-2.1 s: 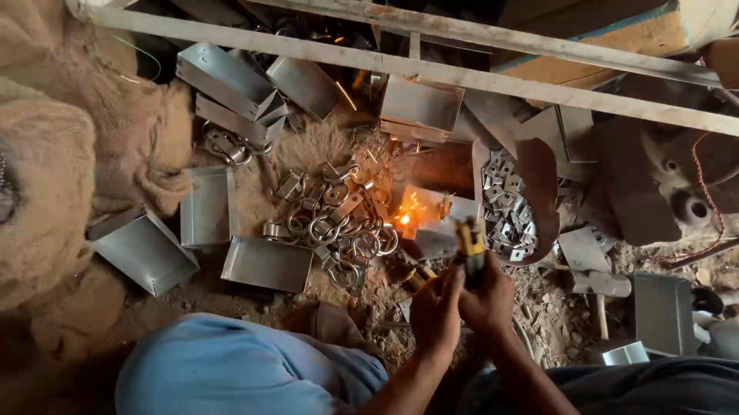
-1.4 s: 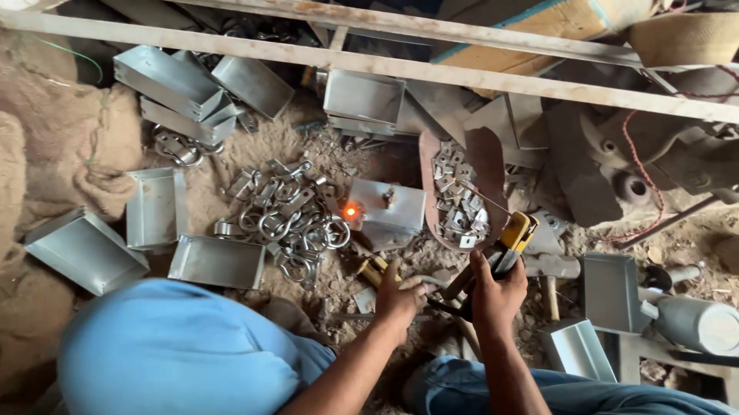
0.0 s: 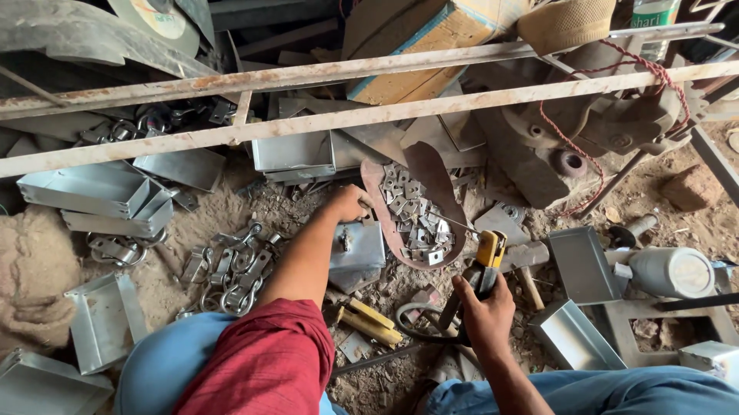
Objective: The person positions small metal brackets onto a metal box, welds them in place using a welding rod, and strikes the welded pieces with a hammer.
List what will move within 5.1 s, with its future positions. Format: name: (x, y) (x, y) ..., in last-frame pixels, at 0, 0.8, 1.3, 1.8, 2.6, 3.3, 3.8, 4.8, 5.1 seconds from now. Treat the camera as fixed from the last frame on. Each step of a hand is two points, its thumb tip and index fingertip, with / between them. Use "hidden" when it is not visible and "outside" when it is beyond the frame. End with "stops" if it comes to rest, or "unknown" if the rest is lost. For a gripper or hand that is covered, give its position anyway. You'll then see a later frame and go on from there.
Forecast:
yellow and black welding electrode holder: (486, 267) (449, 272) (451, 273) (414, 266) (405, 267) stops
left hand: (365, 215)/(371, 205) (356, 207)/(358, 196) (351, 214)/(355, 201) (353, 215)/(352, 204) stops
right hand: (458, 278)/(469, 280) (421, 286)/(436, 288) (423, 287)/(438, 291) (389, 282)/(405, 281) (380, 285)/(397, 284) (379, 289)/(397, 287) (376, 286)/(395, 285) (380, 283)/(398, 283) (374, 285)/(391, 284)

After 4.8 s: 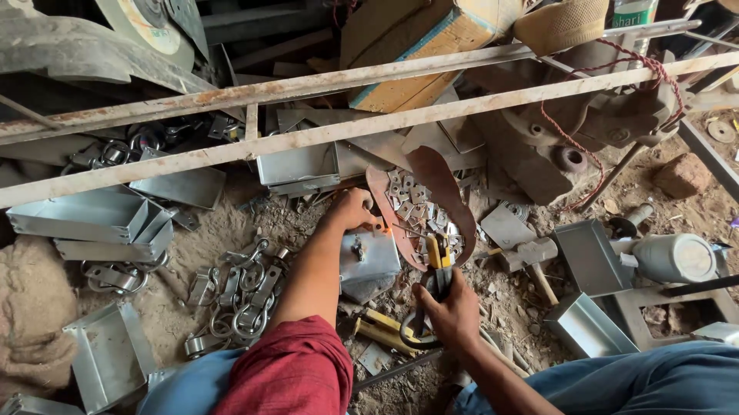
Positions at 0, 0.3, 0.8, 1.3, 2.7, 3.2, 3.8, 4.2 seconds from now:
yellow and black welding electrode holder: (441, 269) (435, 268) (436, 268) (457, 264) (436, 267) (439, 268) (445, 268) (437, 270)
right hand: (417, 287)/(434, 285) (412, 288)/(427, 287) (412, 289)/(428, 287) (437, 273)/(441, 278) (414, 288)/(432, 282) (416, 290)/(429, 281) (422, 291)/(438, 285) (415, 292)/(431, 282)

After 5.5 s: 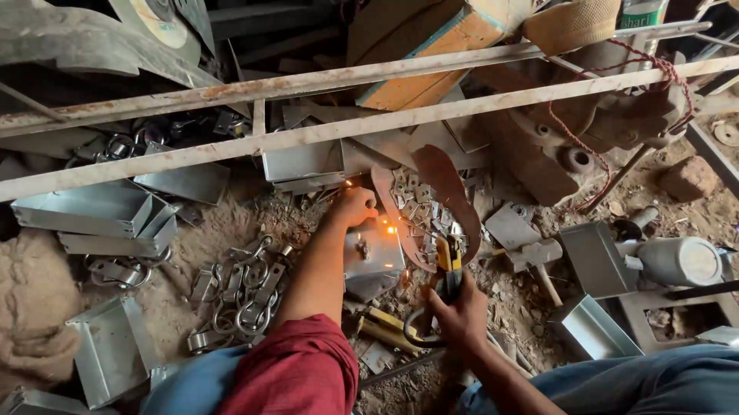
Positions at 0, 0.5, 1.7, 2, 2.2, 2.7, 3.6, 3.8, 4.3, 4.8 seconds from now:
yellow and black welding electrode holder: (450, 269) (419, 284) (400, 281) (401, 282) (402, 282) (406, 287) (421, 286) (420, 286) (421, 284) (425, 284)
left hand: (375, 215)/(370, 207) (351, 195)/(357, 195) (323, 192)/(330, 192) (332, 186)/(328, 177) (332, 190)/(327, 176) (323, 188)/(329, 189) (322, 191)/(329, 191) (323, 189)/(331, 190) (324, 190)/(330, 191) (328, 193)/(332, 192)
right hand: (428, 289)/(445, 281) (405, 308)/(427, 290) (389, 305)/(408, 284) (390, 305)/(408, 291) (392, 305)/(410, 288) (399, 304)/(418, 289) (408, 310)/(430, 295) (407, 310)/(427, 296) (407, 307)/(430, 291) (412, 307)/(431, 298)

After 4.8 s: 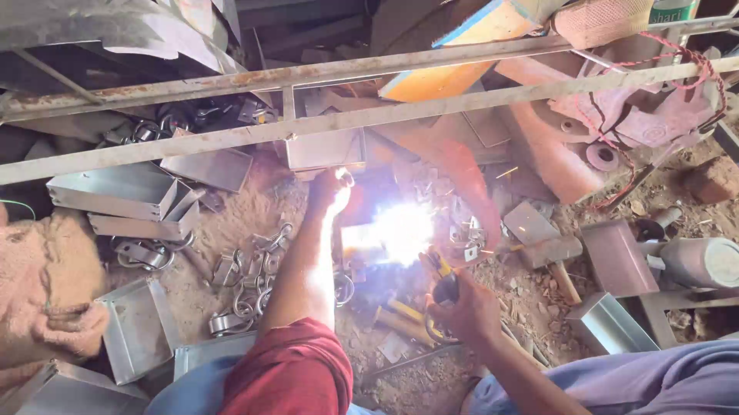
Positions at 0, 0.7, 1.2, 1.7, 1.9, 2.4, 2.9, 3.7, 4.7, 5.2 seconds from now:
yellow and black welding electrode holder: (442, 278) (461, 266) (458, 264) (459, 263) (458, 263) (459, 264) (513, 278) (577, 287) (577, 308) (569, 309)
left hand: (345, 184)/(349, 183) (341, 180)/(348, 182) (340, 180)/(347, 182) (341, 181)/(347, 181) (344, 180)/(348, 179) (342, 181)/(349, 183) (336, 189)/(343, 190) (395, 341)/(398, 320) (370, 369)/(365, 323) (374, 371)/(370, 329)
right hand: (429, 299)/(447, 291) (439, 289)/(456, 270) (435, 286)/(456, 279) (436, 283)/(452, 277) (438, 284)/(453, 279) (439, 286)/(453, 279) (466, 284)/(482, 276) (565, 256)/(548, 263) (553, 287)/(555, 293) (549, 290)/(553, 302)

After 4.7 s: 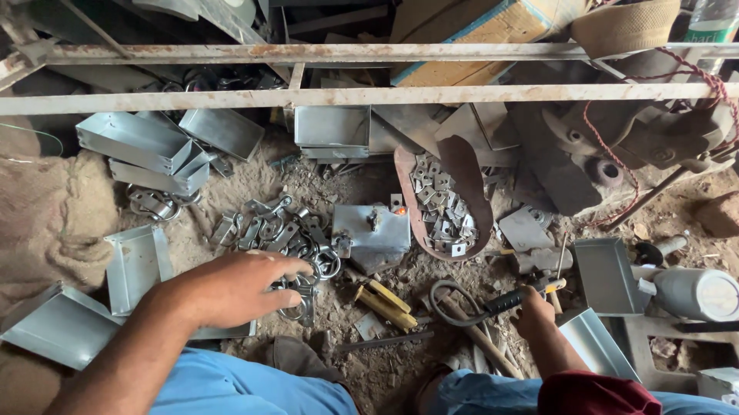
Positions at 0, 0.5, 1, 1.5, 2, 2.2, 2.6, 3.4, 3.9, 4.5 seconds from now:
galvanized metal box with fittings: (371, 227) (371, 227) (371, 227) (371, 227) (371, 229) (368, 227) (369, 218) (436, 241) (403, 290) (441, 298)
left hand: (302, 302)/(311, 266) (306, 305)/(315, 273) (314, 298)/(328, 265) (311, 292)/(322, 256) (318, 290)/(330, 257) (315, 291)/(328, 259) (313, 289)/(329, 256) (313, 307)/(327, 267) (243, 250)/(247, 210) (291, 245)/(293, 208)
right hand: (523, 286)/(525, 294) (519, 289)/(522, 302) (437, 264)/(448, 250) (401, 229)/(404, 233) (402, 235)/(402, 241) (402, 231)/(402, 235) (388, 225)/(388, 224) (472, 274)/(467, 261) (488, 328)/(475, 324) (518, 326)/(504, 327)

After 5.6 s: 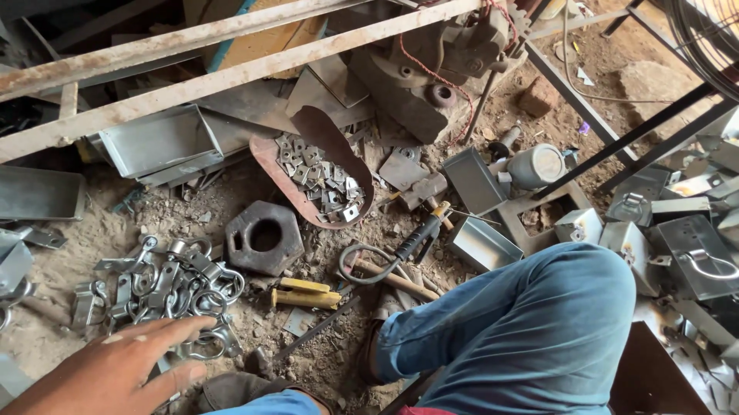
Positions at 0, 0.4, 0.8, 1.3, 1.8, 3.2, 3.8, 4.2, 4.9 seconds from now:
open galvanized metal box: outside outside outside outside outside (175, 266) (229, 244) (228, 248) (233, 251)
thin dark metal hammer: (312, 332) (312, 332) (312, 332) (312, 332) (312, 332) (312, 332) (283, 348) (304, 311) (263, 242)
left hand: (199, 364)/(199, 322) (189, 376)/(186, 335) (58, 369)/(62, 322) (57, 372)/(45, 372) (121, 324)/(109, 324) (215, 217)/(218, 228) (237, 193)/(236, 209) (244, 190)/(240, 204) (257, 198)/(253, 203)
right hand: (557, 308)/(557, 301) (556, 297)/(556, 286) (491, 261)/(479, 239) (421, 318)/(402, 293) (413, 309)/(395, 288) (322, 334)/(306, 328) (322, 331)/(320, 327) (369, 287)/(376, 294) (345, 241)/(353, 262)

